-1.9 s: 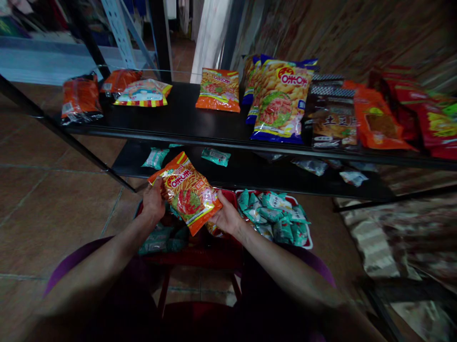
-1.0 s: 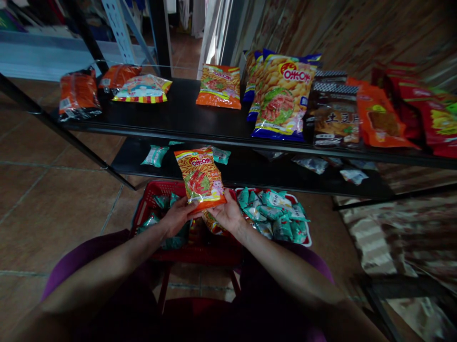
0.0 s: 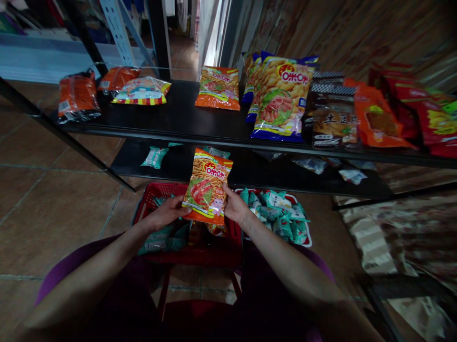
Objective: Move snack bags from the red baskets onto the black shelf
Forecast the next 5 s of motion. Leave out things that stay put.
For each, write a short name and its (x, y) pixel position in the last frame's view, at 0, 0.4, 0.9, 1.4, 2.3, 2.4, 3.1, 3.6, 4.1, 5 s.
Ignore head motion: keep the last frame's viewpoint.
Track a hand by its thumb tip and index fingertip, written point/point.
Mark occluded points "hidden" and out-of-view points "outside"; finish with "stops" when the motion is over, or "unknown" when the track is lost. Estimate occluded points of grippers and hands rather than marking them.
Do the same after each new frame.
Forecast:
orange Mimi snack bag: (208, 186) (210, 198) (208, 201) (207, 207) (210, 193) (211, 194) (205, 186) (213, 168) (218, 145) (220, 104)
left hand: (194, 213)/(197, 204) (191, 217)/(196, 208) (186, 220)/(193, 211) (182, 223)/(190, 215) (194, 224)/(200, 210) (195, 226)/(202, 209) (198, 186)/(192, 178) (204, 175)/(200, 168) (208, 168)/(198, 143) (208, 123)/(203, 96)
right hand: (220, 184)/(212, 184) (234, 177)/(223, 176) (232, 176)/(233, 174) (229, 180)/(231, 179) (228, 219)/(223, 194) (228, 219)/(225, 194) (227, 210)/(222, 190) (235, 190)/(231, 175) (240, 166)/(237, 157) (231, 126)/(244, 109)

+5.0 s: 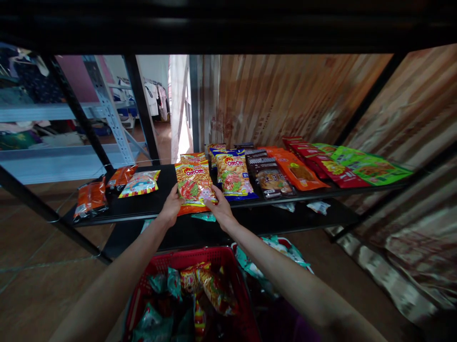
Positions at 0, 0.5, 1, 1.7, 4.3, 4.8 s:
orange Mimi snack bag: (194, 186) (194, 177) stops
left hand: (188, 201)/(183, 182) (189, 188)/(183, 172) (189, 187)/(185, 171) (190, 182)/(186, 173) (191, 181)/(188, 168) (194, 177)/(189, 169)
right hand: (204, 200)/(211, 185) (205, 189)/(208, 177) (204, 187)/(206, 176) (200, 183)/(209, 175) (201, 177)/(208, 171) (201, 176)/(207, 170)

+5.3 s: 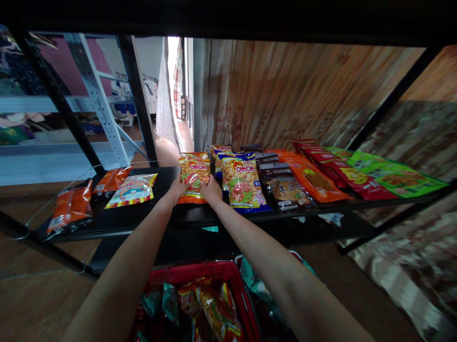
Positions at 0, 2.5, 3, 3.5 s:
right hand: (204, 182)/(209, 175) (185, 183)/(186, 174) stops

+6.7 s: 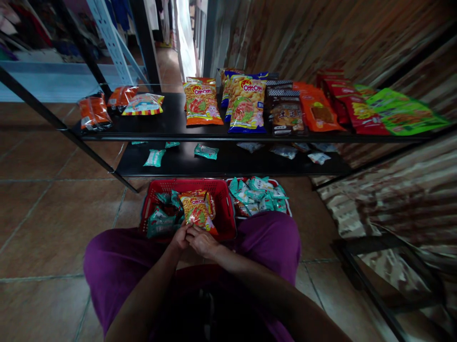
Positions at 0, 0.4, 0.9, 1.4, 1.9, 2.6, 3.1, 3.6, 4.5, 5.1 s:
orange Mimi snack bag: (197, 211) (188, 202) (199, 198) (198, 195) (201, 196) (204, 190) (210, 188) (207, 188) (199, 179) (199, 186)
right hand: (189, 243)/(182, 241) (200, 215)/(197, 205) (215, 177)/(213, 178) (210, 174)/(212, 176) (212, 174)/(211, 177) (219, 168)/(220, 169) (222, 165)/(220, 165) unknown

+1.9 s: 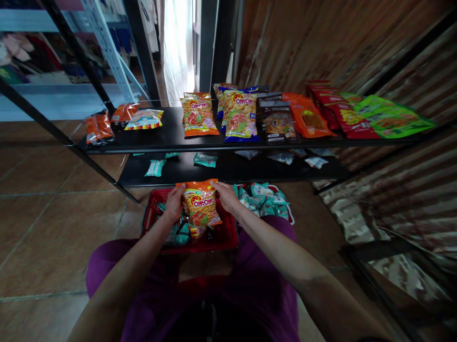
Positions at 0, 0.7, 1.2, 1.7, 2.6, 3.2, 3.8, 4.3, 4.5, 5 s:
orange Mimi snack bag: (201, 204) (203, 198) (210, 196) (206, 196) (198, 188) (198, 194) (197, 192) (196, 188) (198, 188) (199, 193)
left hand: (187, 185)/(186, 189) (187, 184)/(194, 182) (201, 204)/(201, 194) (197, 202)/(197, 196) (188, 196)/(188, 190) (175, 178)/(175, 177) (173, 179)/(172, 175) stops
right hand: (210, 182)/(210, 184) (217, 175)/(218, 177) (220, 173)/(218, 173) unknown

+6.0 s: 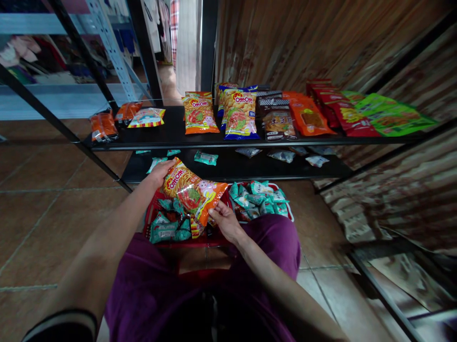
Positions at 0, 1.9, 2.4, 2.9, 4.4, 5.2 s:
orange Mimi snack bag: (193, 191) (203, 186) (197, 184) (195, 184) (192, 190) (203, 185)
left hand: (179, 160)/(177, 162) (185, 166)/(183, 167) (186, 162)/(187, 167) (178, 162)/(186, 164) (176, 165)/(186, 166) (186, 199)/(190, 193)
right hand: (209, 210)/(209, 206) (224, 193)/(220, 192) (209, 203)/(203, 193) (202, 211)/(192, 203) (224, 180)/(220, 181) (221, 164)/(221, 164)

